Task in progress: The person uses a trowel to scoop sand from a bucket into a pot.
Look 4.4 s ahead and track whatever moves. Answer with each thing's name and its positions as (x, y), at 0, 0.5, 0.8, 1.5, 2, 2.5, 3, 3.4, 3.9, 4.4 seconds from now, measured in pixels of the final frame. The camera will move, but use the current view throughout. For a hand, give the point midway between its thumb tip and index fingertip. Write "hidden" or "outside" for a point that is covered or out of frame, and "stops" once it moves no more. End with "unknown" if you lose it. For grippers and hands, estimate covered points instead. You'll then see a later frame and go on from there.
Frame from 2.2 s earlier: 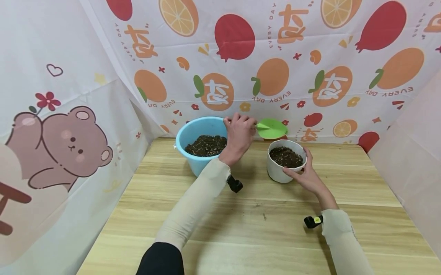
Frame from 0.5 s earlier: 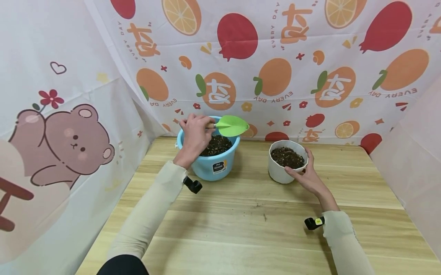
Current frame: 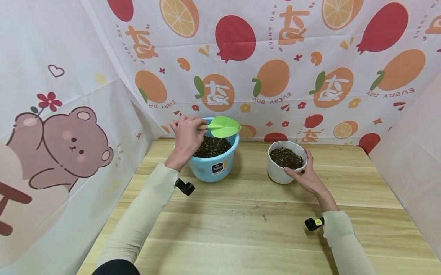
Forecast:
green trowel with wooden handle: (217, 127) (210, 128) (207, 128) (202, 131) (201, 132) (199, 134) stops
left hand: (196, 126) (189, 128) (186, 128) (180, 130) (179, 130) (175, 130) stops

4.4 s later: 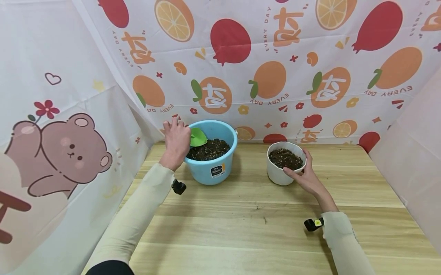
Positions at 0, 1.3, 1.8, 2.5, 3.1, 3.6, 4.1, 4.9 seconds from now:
green trowel with wooden handle: (196, 137) (199, 142) (200, 143) (201, 146) (202, 147) (202, 149) stops
left hand: (172, 135) (176, 139) (178, 138) (179, 139) (180, 140) (181, 142) (182, 144) (183, 145)

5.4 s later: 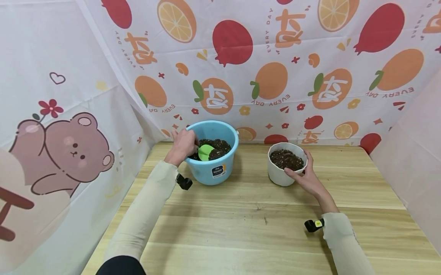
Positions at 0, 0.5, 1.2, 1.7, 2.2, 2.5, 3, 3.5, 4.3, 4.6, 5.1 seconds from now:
green trowel with wooden handle: (203, 151) (203, 152) (204, 152) (203, 152) (202, 152) (202, 152) (202, 150) (203, 148) (202, 145) stops

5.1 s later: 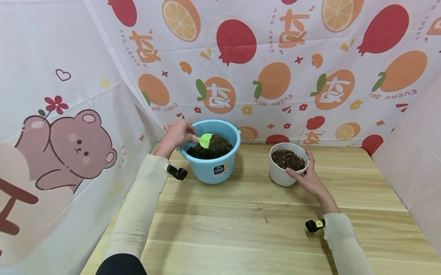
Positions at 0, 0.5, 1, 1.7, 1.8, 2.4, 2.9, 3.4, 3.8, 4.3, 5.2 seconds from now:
green trowel with wooden handle: (204, 141) (204, 139) (206, 137) (212, 135) (212, 134) (221, 134) (230, 134) (238, 135) (242, 136) (249, 138) (261, 141)
left hand: (185, 138) (185, 137) (187, 135) (192, 132) (193, 132) (202, 131) (210, 131) (219, 132) (225, 133) (232, 135) (243, 137)

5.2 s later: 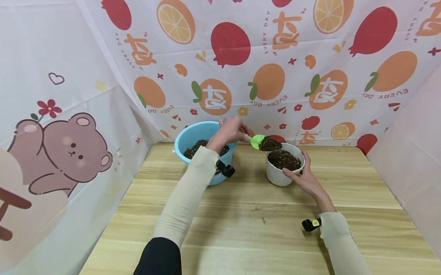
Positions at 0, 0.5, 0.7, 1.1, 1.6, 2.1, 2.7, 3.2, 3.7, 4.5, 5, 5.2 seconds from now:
green trowel with wooden handle: (256, 141) (260, 143) (261, 144) (265, 146) (267, 148) (268, 149) (269, 151) (270, 152) (271, 153) stops
left hand: (239, 138) (243, 140) (244, 141) (248, 143) (250, 145) (251, 146) (253, 148) (253, 149) (254, 150) stops

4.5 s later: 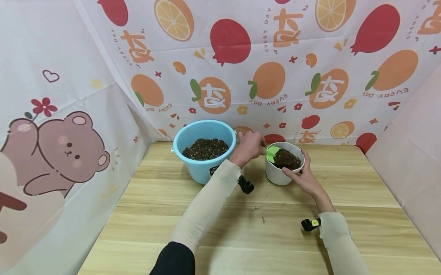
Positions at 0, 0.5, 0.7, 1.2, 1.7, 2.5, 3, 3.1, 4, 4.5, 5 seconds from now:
green trowel with wooden handle: (271, 153) (273, 153) (274, 153) (274, 155) (274, 155) (275, 156) (276, 156) (276, 156) (280, 153) (279, 150) (282, 148)
left hand: (255, 149) (256, 151) (257, 151) (257, 152) (257, 152) (259, 145) (261, 146) (261, 146) (265, 147) (267, 143) (269, 142)

